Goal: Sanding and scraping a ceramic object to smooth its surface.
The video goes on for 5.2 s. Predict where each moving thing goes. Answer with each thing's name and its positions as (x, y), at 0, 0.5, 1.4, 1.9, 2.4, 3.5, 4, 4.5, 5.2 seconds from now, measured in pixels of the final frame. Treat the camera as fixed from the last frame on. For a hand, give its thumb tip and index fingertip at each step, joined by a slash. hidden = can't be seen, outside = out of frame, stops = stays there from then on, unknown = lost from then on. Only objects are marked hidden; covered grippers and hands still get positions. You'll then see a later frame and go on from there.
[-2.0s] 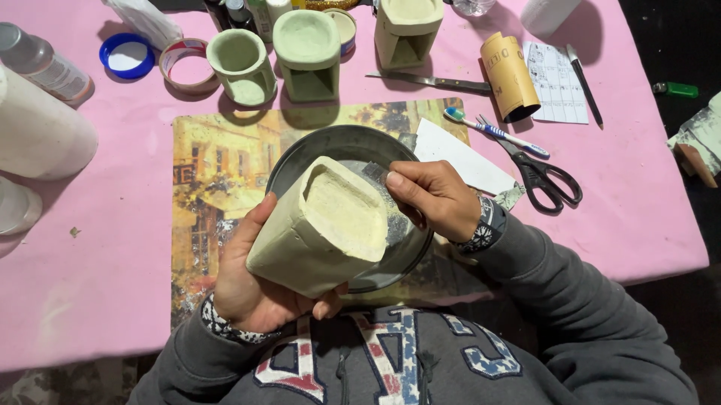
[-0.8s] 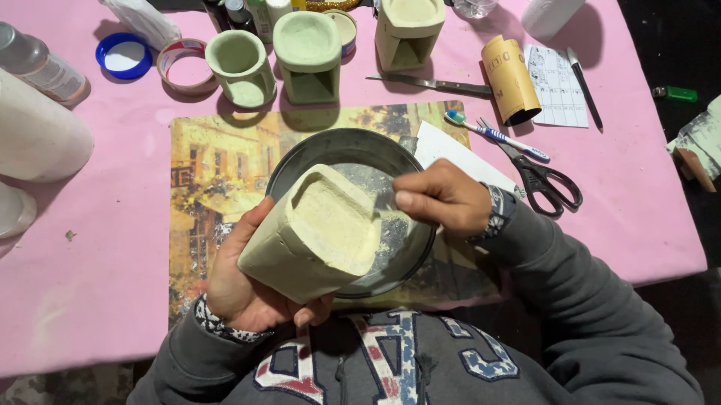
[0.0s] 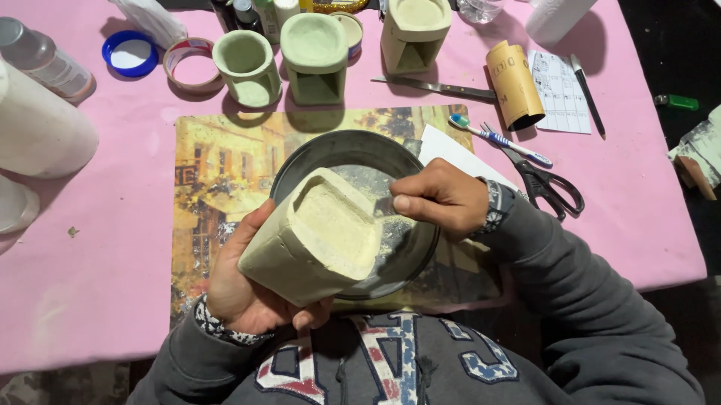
pale green square ceramic piece: (311, 237) (309, 234) (314, 237) (314, 234) (316, 238) (308, 232) (307, 226) (305, 222) (304, 217)
red utility knife: (403, 207) (404, 205) (403, 203) (395, 194) (400, 202) (398, 186) (409, 207) (414, 223) (417, 243)
left hand: (262, 205)/(335, 221) (261, 204)/(336, 220) (263, 207)/(334, 219) (266, 205)/(340, 219) (268, 208)/(341, 222) (259, 203)/(330, 212) (252, 200)/(330, 209) (249, 201)/(323, 203) (245, 201)/(322, 203)
right hand: (397, 198)/(427, 206) (397, 197)/(427, 201) (395, 193)/(426, 201) (389, 192)/(419, 202) (394, 197)/(426, 204) (391, 185)/(426, 189) (394, 192)/(422, 218) (394, 197)/(415, 226) (388, 207)/(406, 241)

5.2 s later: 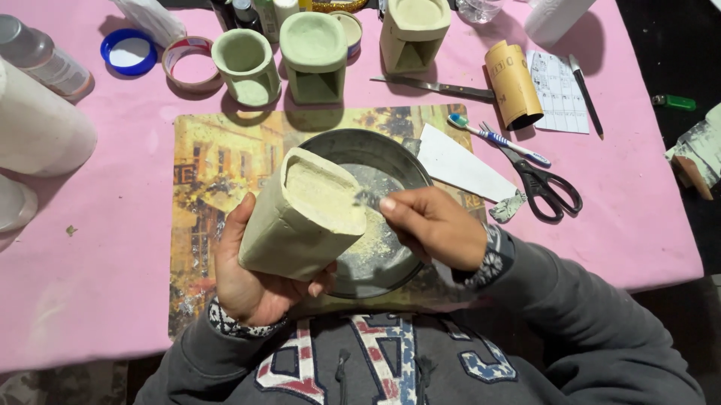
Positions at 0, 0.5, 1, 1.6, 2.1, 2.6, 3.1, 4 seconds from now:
red utility knife: (415, 240) (422, 255) (423, 269) (427, 252) (426, 260) (424, 263) (415, 270) (440, 260)
left hand: (243, 200)/(320, 201) (242, 198)/(318, 196) (239, 199)/(314, 195) (241, 199)/(316, 196) (232, 204)/(307, 192) (232, 215)/(286, 186) (242, 230)/(263, 183) (281, 231)/(252, 171)
right hand: (385, 204)/(403, 238) (384, 212)/(402, 247) (382, 218)/(399, 254) (382, 196)/(400, 231) (386, 198)/(400, 234) (388, 205)/(403, 241) (380, 208)/(392, 242) (406, 195)/(415, 229)

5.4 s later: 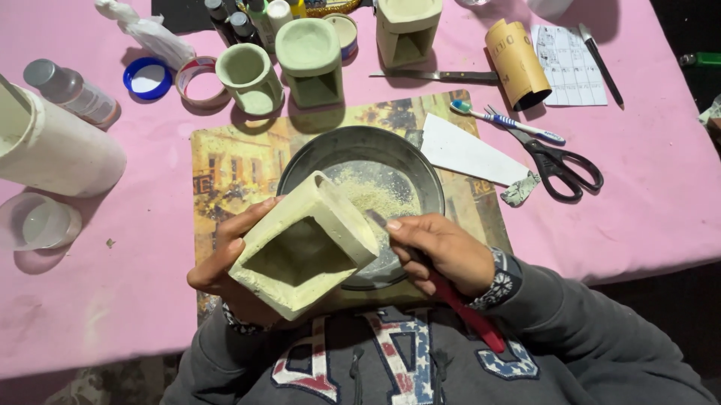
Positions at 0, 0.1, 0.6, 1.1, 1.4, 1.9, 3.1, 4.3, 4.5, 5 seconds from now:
pale green square ceramic piece: (304, 245) (308, 245) (309, 238) (316, 234) (317, 232) (317, 232) (317, 230) (313, 224) (307, 228) (305, 232)
red utility knife: (437, 281) (436, 282) (442, 291) (443, 289) (444, 291) (441, 301) (433, 301) (444, 215) (460, 212) (493, 191)
left hand: (339, 286)/(239, 245) (337, 282)/(243, 245) (330, 262)/(250, 242) (339, 258)/(265, 240) (331, 253)/(263, 238) (267, 240)/(270, 208) (341, 255)/(265, 234) (254, 218)/(300, 201) (261, 234)/(290, 191) (267, 233)/(289, 193)
right hand: (394, 223)/(406, 253) (390, 225)/(403, 257) (390, 232)/(406, 268) (391, 217)/(404, 253) (394, 217)/(406, 252) (393, 224)/(404, 259) (390, 221)/(401, 255) (422, 194)/(435, 218) (406, 204)/(436, 208) (468, 167)/(478, 173)

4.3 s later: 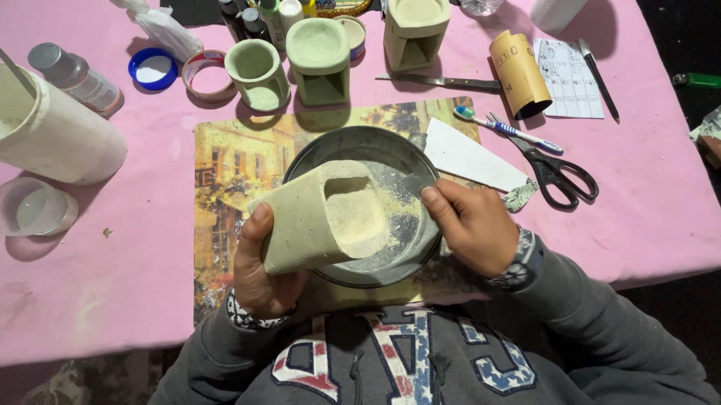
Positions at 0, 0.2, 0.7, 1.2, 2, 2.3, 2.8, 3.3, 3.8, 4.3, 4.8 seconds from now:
pale green square ceramic piece: (318, 217) (313, 220) (311, 224) (330, 216) (263, 175) (221, 194) (178, 206) (151, 238) (160, 237) (139, 229) (120, 199)
red utility knife: (453, 211) (470, 209) (499, 192) (492, 203) stops
round dark metal pan: (363, 207) (363, 207) (363, 207) (365, 212) (259, 196) (218, 180) stops
curled sandpaper sheet, tan back and black face: (519, 74) (519, 74) (519, 74) (519, 74) (519, 74) (519, 74) (519, 74) (519, 74) (519, 74) (521, 56) (454, 159)
small worn gray sandpaper scrap: hidden hidden hidden hidden (415, 153) (415, 153) (407, 157) (442, 94) (432, 113) (423, 114) (423, 114)
left hand: (259, 208)/(304, 193) (269, 223)/(296, 183) (275, 223)/(295, 185) (342, 248)/(273, 167) (273, 190)/(215, 115) (228, 208)/(166, 149) (153, 211)/(144, 184) (107, 256)/(120, 219) (117, 253)/(127, 217) (87, 250)/(112, 213) (47, 234)/(133, 171)
right hand: (428, 192)/(439, 216) (412, 201)/(441, 206) (473, 168)/(482, 175) (449, 196)/(456, 184) (321, 186)/(315, 202) (429, 85)/(441, 68) (409, 182)/(409, 132) (446, 115)/(452, 62) (459, 137)/(430, 85) (508, 76)/(536, 45) (448, 174)/(458, 131)

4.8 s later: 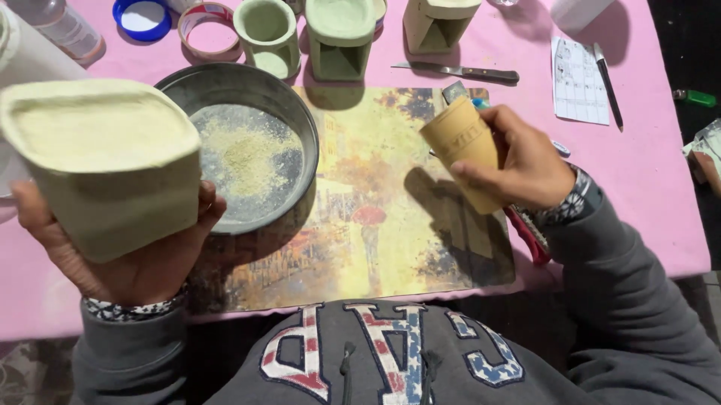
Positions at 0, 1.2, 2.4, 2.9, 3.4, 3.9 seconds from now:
pale green square ceramic piece: (107, 163) (349, 198) (366, 197) (410, 199) (440, 183) (471, 196)
curled sandpaper sheet, tan back and black face: (466, 153) (412, 205) (401, 213) (363, 202) (370, 214) (383, 216)
left hand: (16, 196)/(123, 132) (313, 215)/(363, 188) (346, 207)/(367, 191) (364, 232)/(362, 205) (348, 246)/(359, 167) (368, 249)/(380, 169)
right hand: (459, 168)/(472, 125) (399, 248)/(383, 222) (375, 254)/(383, 181) (447, 210)/(427, 163) (500, 166)/(449, 150) (530, 163)/(464, 154)

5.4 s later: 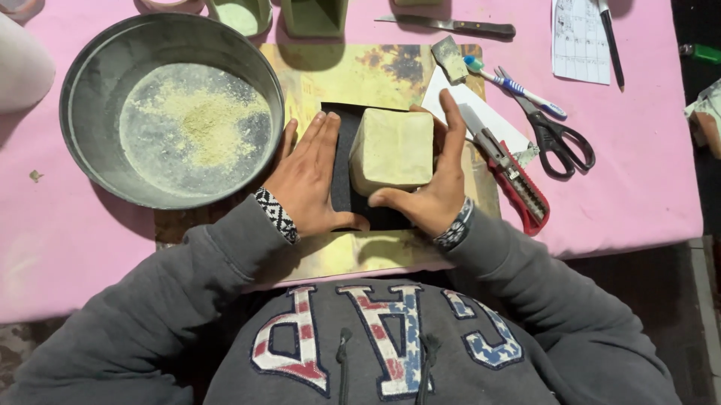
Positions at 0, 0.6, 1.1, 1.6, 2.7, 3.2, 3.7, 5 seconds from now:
pale green square ceramic piece: (392, 151) (394, 149) (391, 155) (388, 151) (387, 163) (391, 169) (381, 123) (382, 132)
left hand: (364, 228)/(329, 115) (371, 223)/(332, 116) (361, 215)/(341, 126) (364, 222)/(337, 116) (358, 210)/(336, 119) (360, 215)/(338, 118) (362, 224)/(335, 117) (362, 227)/(328, 112)
right hand: (367, 199)/(444, 97) (355, 174)/(423, 113) (358, 194)/(419, 116) (357, 174)/(374, 105) (358, 181)/(368, 122) (362, 188)/(375, 130) (351, 146)/(366, 86) (353, 156)/(367, 96)

